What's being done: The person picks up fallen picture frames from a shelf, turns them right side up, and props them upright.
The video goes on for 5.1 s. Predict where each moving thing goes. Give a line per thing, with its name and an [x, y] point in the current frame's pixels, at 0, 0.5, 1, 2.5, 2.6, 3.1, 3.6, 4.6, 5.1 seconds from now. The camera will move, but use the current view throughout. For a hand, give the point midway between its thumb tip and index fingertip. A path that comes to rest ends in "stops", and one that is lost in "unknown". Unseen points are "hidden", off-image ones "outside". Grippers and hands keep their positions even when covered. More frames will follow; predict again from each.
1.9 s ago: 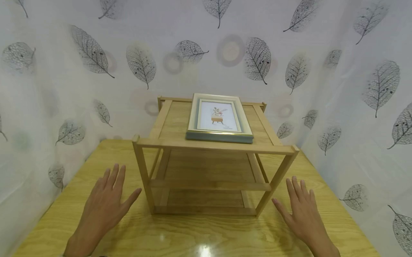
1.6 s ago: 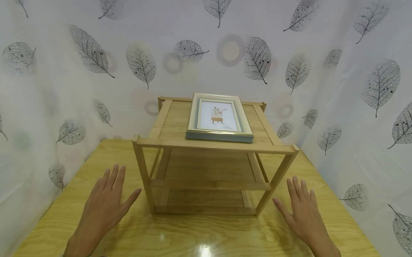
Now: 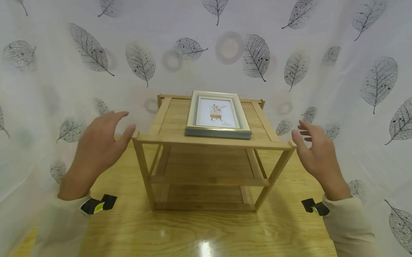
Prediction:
cream and blue picture frame: [217, 114] [217, 114] [217, 114] [217, 114] [217, 114] [217, 113] [217, 110] [217, 103] [218, 99]
left hand: [130, 121] [140, 99] [165, 98] [185, 122] [185, 122] [187, 122] [190, 117] [190, 113] [191, 110]
right hand: [296, 127] [287, 107] [265, 104] [242, 121] [242, 122] [243, 122] [245, 121] [242, 116] [243, 113]

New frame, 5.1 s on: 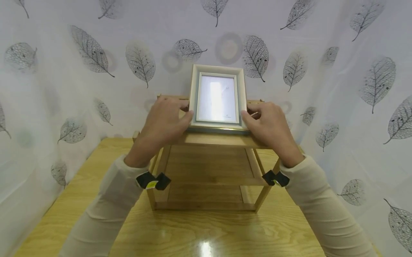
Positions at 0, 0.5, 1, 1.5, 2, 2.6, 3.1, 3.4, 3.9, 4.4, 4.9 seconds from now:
cream and blue picture frame: [218, 99] [218, 96] [218, 93] [219, 90] [221, 89] [220, 87] [219, 86] [218, 86] stops
left hand: [191, 109] [191, 112] [193, 110] [193, 108] [193, 107] [192, 107] [188, 100] [187, 96] [188, 97] stops

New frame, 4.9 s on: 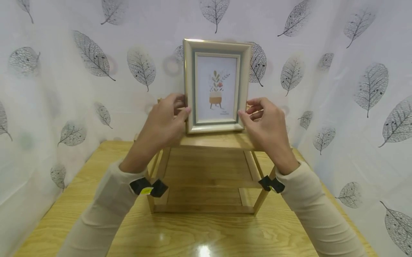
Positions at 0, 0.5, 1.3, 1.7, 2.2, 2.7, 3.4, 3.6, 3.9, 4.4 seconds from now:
left hand: [188, 103] [193, 107] [200, 109] [202, 110] [206, 106] [209, 103] [211, 101] [212, 101] stops
right hand: [243, 110] [233, 113] [221, 114] [218, 116] stops

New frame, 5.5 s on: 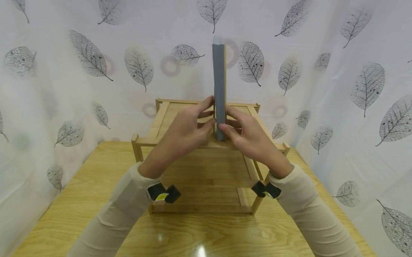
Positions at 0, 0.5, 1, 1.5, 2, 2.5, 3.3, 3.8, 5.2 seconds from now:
cream and blue picture frame: [220, 89] [219, 89] [218, 89] [215, 89] [213, 89] [210, 89] stops
left hand: [216, 108] [213, 109] [204, 110] [197, 111] [194, 111] [191, 111] [193, 111] [190, 106] [215, 120]
right hand: [216, 116] [216, 118] [217, 120] [217, 122] [216, 121] [214, 118] [214, 121] [219, 117] [240, 111]

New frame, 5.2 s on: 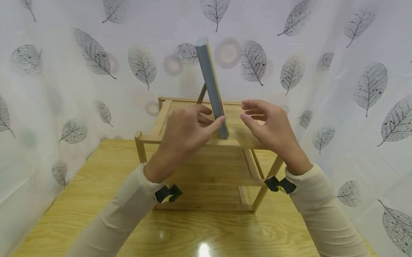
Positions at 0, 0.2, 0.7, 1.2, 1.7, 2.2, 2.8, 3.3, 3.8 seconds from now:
left hand: [218, 118] [220, 119] [222, 120] [220, 120] [218, 120] [215, 118] [208, 118] [204, 118] [200, 117]

